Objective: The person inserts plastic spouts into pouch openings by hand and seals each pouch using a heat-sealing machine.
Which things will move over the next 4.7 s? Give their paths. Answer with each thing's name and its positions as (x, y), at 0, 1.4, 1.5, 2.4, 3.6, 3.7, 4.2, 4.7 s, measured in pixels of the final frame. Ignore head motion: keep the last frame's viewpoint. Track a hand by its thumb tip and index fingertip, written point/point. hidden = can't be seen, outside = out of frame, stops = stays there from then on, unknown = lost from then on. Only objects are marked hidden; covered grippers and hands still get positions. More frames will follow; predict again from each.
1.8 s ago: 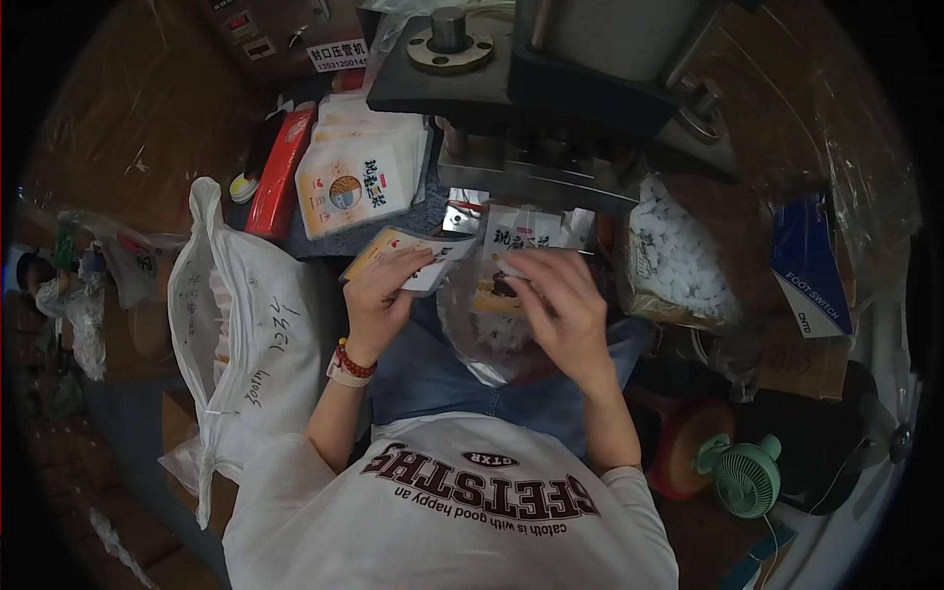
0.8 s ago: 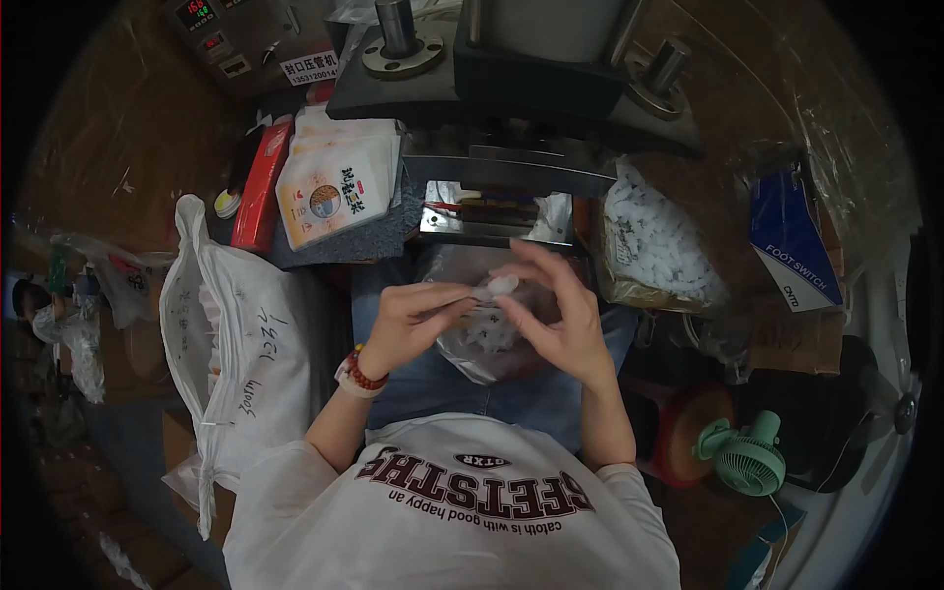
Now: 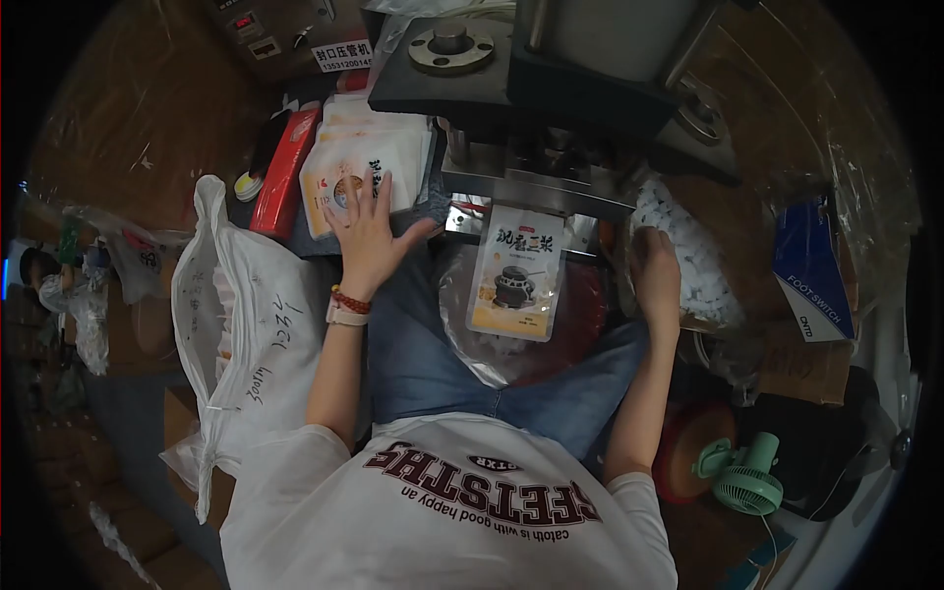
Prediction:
stack of printed pouches: (366, 162) (366, 162) (366, 162) (366, 162) (342, 161) (347, 162) (343, 155) (362, 149)
printed pouch: (361, 189) (431, 265) (445, 275) (520, 278) hidden hidden hidden hidden
left hand: (422, 223)/(387, 181) (434, 289)/(458, 265) (441, 299)/(465, 275) (527, 232)/(530, 231) (346, 209)/(342, 168) (327, 201)/(330, 166) (344, 216)/(342, 189) (348, 176)/(347, 132)
right hand: (633, 248)/(640, 230) (513, 299)/(511, 277) (520, 311)/(517, 285) (618, 322)/(617, 306) (375, 170)/(360, 136) (379, 174)/(370, 148) (338, 160)/(339, 114) (384, 243)/(374, 217)

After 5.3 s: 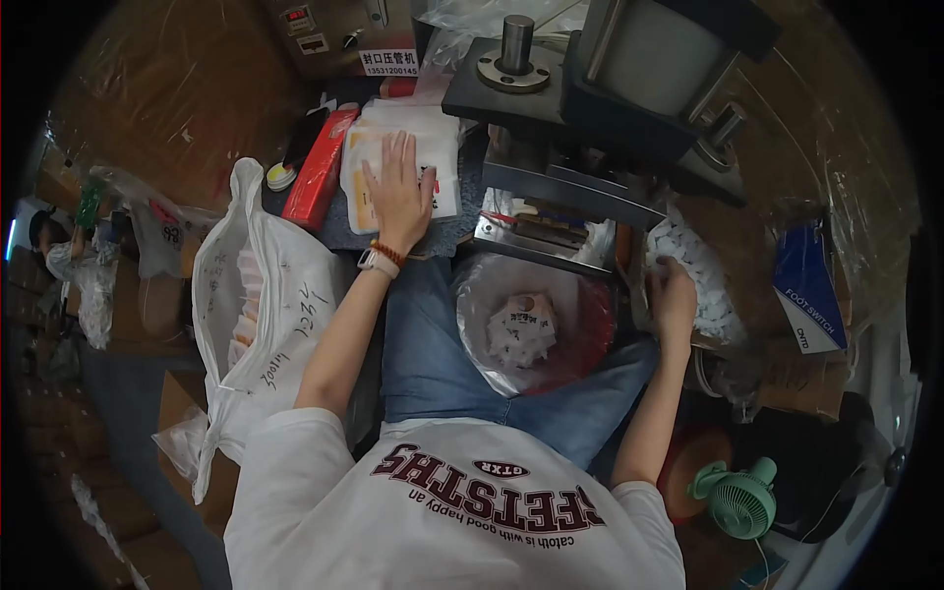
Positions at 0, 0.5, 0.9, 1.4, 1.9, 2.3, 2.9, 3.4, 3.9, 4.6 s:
printed pouch: (401, 180) (413, 242) (470, 267) (539, 281) (543, 271) (543, 271) hidden hidden hidden hidden
printed pouch: hidden hidden (414, 184) (414, 184) (410, 198) (440, 248) (530, 310) (542, 279) (540, 274) hidden
printed pouch: hidden hidden hidden hidden hidden hidden (410, 189) (410, 189) (422, 244) (524, 302)
white plastic spout: hidden (632, 304) (530, 284) (557, 220) hidden hidden hidden hidden hidden hidden
white plastic spout: hidden hidden hidden hidden hidden (671, 270) (558, 267) hidden hidden hidden
left hand: (440, 175)/(414, 137) (424, 271)/(438, 245) (470, 300)/(496, 275) (548, 245)/(553, 253) (455, 247)/(435, 197) (436, 273)/(455, 249) (532, 304)/(533, 301) (544, 243)/(544, 246) (420, 271)/(429, 247) (525, 311)/(533, 297)
right hand: (651, 275)/(660, 259) (616, 302)/(640, 284) (537, 304)/(545, 273) (671, 258)/(680, 244) (655, 269)/(660, 255) (669, 263)/(681, 247) (571, 292)/(581, 266) (654, 276)/(661, 264) (658, 275)/(666, 261) (568, 304)/(587, 266)

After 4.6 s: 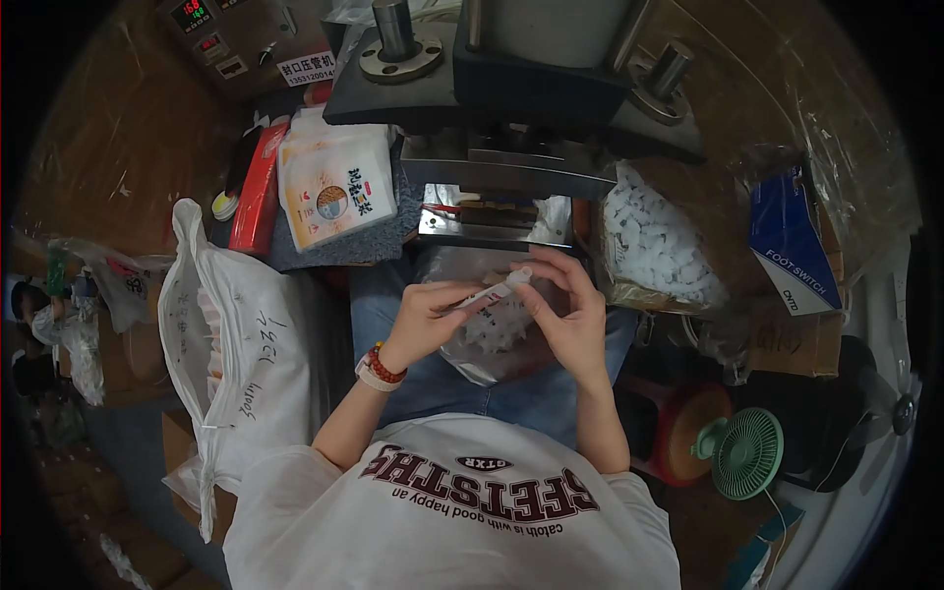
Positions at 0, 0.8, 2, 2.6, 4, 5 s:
printed pouch: (472, 298) (492, 257) hidden hidden hidden hidden
printed pouch: (338, 198) (335, 197) (490, 269) (487, 261) hidden hidden
printed pouch: hidden hidden (338, 199) (365, 255) (495, 261) hidden
printed pouch: hidden hidden hidden (336, 198) (358, 247) (463, 304)
white plastic spout: hidden hidden hidden hidden (640, 230) (521, 295)
left hand: (476, 306)/(482, 290) (421, 220)/(374, 178) (490, 231)/(496, 234) (369, 279)/(385, 253) (380, 280)/(379, 246) (460, 308)/(482, 289)
right hand: (518, 294)/(533, 250) (623, 236)/(625, 216) (608, 234)/(617, 213) (515, 276)/(524, 259) (626, 227)/(633, 214) (506, 316)/(513, 286)

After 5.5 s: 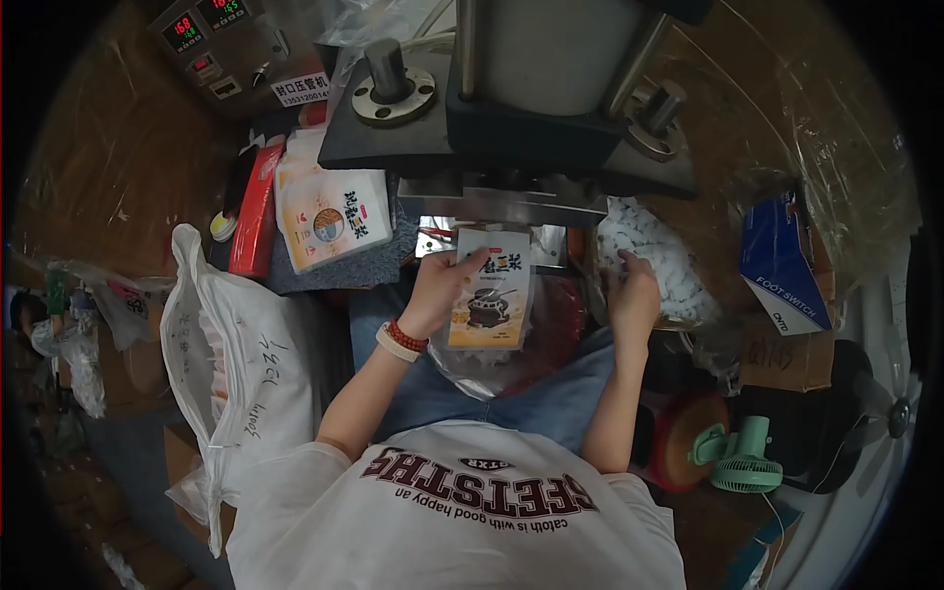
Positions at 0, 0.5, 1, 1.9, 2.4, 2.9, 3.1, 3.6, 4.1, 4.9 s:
printed pouch: (336, 220) (357, 257) (439, 337) (493, 279) hidden hidden hidden hidden hidden hidden
printed pouch: hidden hidden (334, 225) (344, 246) (412, 305) (458, 326) (461, 318) (490, 325) (485, 291) hidden
printed pouch: hidden hidden hidden hidden (336, 221) (336, 221) (336, 221) (336, 221) (336, 221) (433, 332)
white plastic spout: hidden (593, 275) (486, 328) hidden hidden hidden hidden hidden hidden hidden
white plastic spout: hidden hidden hidden (623, 247) (472, 309) (503, 319) (517, 319) (501, 265) hidden hidden
left hand: (483, 249)/(492, 258) (379, 291)/(377, 251) (434, 336)/(451, 316) (394, 293)/(375, 242) (410, 327)/(433, 303) (441, 338)/(465, 315) (443, 334)/(467, 311) (481, 304)/(485, 306) (461, 248)/(460, 243) (432, 327)/(449, 310)
right hand: (617, 268)/(624, 258) (590, 292)/(600, 281) (485, 341)/(490, 313) (612, 244)/(616, 236) (490, 334)/(484, 315) (519, 330)/(520, 315) (534, 329)/(532, 316) (550, 294)/(567, 257) (611, 270)/(614, 252) (480, 335)/(493, 311)

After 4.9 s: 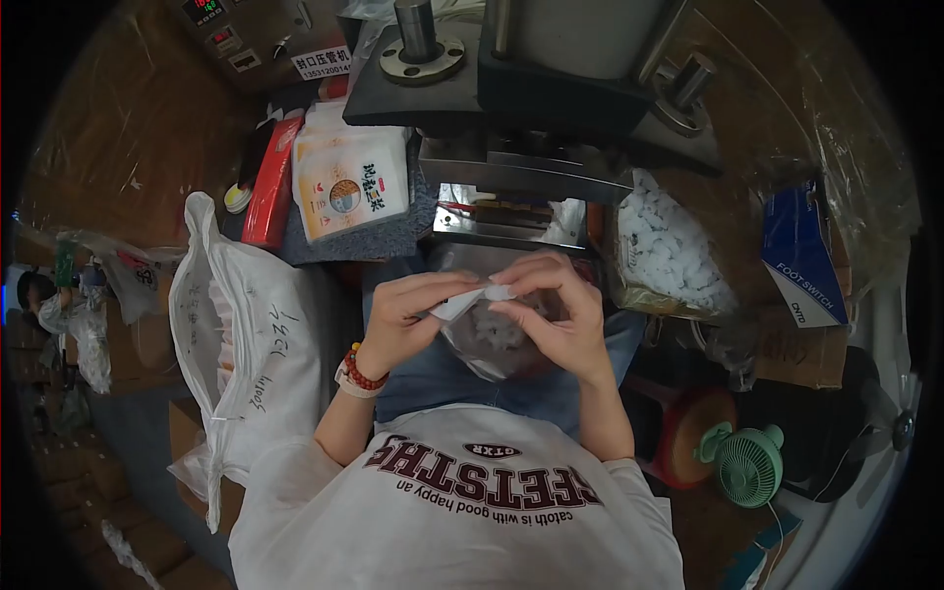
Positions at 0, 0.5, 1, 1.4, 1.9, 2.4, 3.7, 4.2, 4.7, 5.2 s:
printed pouch: (450, 301) (511, 265) (507, 260) hidden hidden hidden hidden hidden hidden hidden
printed pouch: (352, 192) (352, 192) (370, 237) (441, 305) (507, 265) (509, 256) hidden hidden hidden hidden
printed pouch: hidden hidden hidden (351, 192) (351, 192) (373, 226) (511, 253) (511, 253) hidden hidden
printed pouch: hidden hidden hidden hidden hidden hidden (352, 191) (424, 267) (506, 271) (506, 256)
white plastic spout: hidden hidden (646, 236) (488, 295) hidden hidden hidden hidden hidden hidden
white plastic spout: hidden hidden hidden hidden hidden hidden (648, 234) (475, 285) (515, 203) hidden
left hand: (449, 298)/(467, 281) (508, 225)/(515, 231) (393, 271)/(393, 233) (444, 304)/(462, 284) (506, 224)/(513, 228) (397, 266)/(398, 225) (409, 218)/(376, 180) (418, 292)/(448, 270) (508, 232)/(516, 237) (402, 249)/(383, 202)
right hand: (498, 307)/(513, 282) (629, 230)/(638, 215) (631, 238)/(647, 230) (484, 308)/(497, 286) (633, 239)/(642, 233) (580, 265)/(596, 246) (639, 240)/(646, 231) (484, 299)/(476, 274) (637, 237)/(654, 217) (640, 234)/(647, 215)

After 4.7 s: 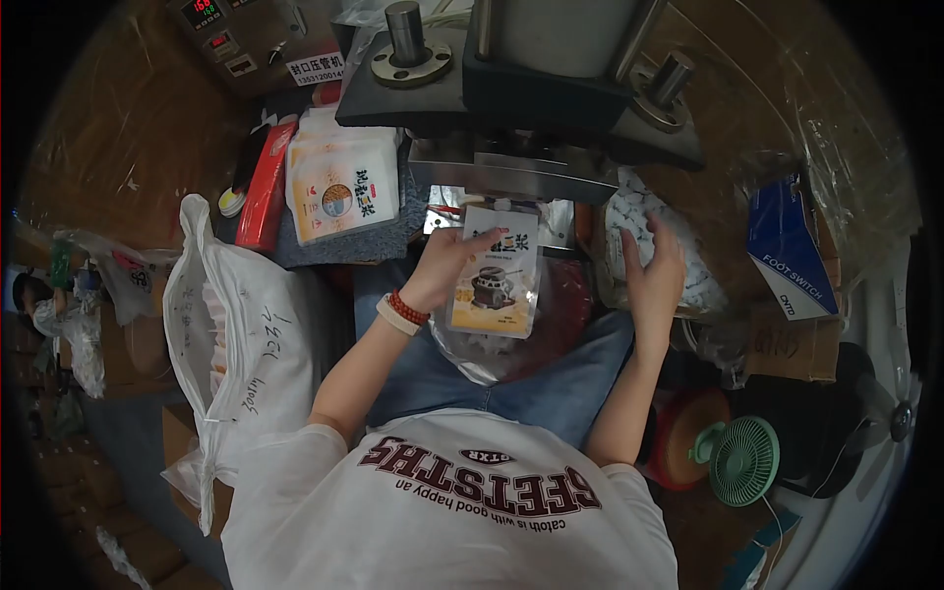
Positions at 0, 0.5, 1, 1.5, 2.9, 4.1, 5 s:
printed pouch: (344, 195) (346, 207) (418, 276) (493, 268) hidden hidden hidden
printed pouch: hidden hidden (343, 196) (343, 196) (414, 263) (496, 254) hidden
printed pouch: hidden hidden hidden hidden (345, 194) (343, 184) (489, 286)
white plastic spout: hidden (639, 230) (473, 297) (502, 205) hidden hidden hidden
white plastic spout: hidden hidden hidden hidden hidden (624, 235) (507, 235)
left hand: (496, 233)/(504, 238) (393, 252)/(374, 205) (413, 298)/(442, 273) (493, 228)/(502, 230) (414, 289)/(428, 263) (397, 226)/(355, 181) (485, 283)/(490, 282)
right hand: (624, 236)/(641, 216) (628, 234)/(634, 214) (476, 302)/(472, 280) (625, 231)/(638, 215) (578, 274)/(585, 248) (619, 243)/(626, 231) (552, 255)/(563, 225)

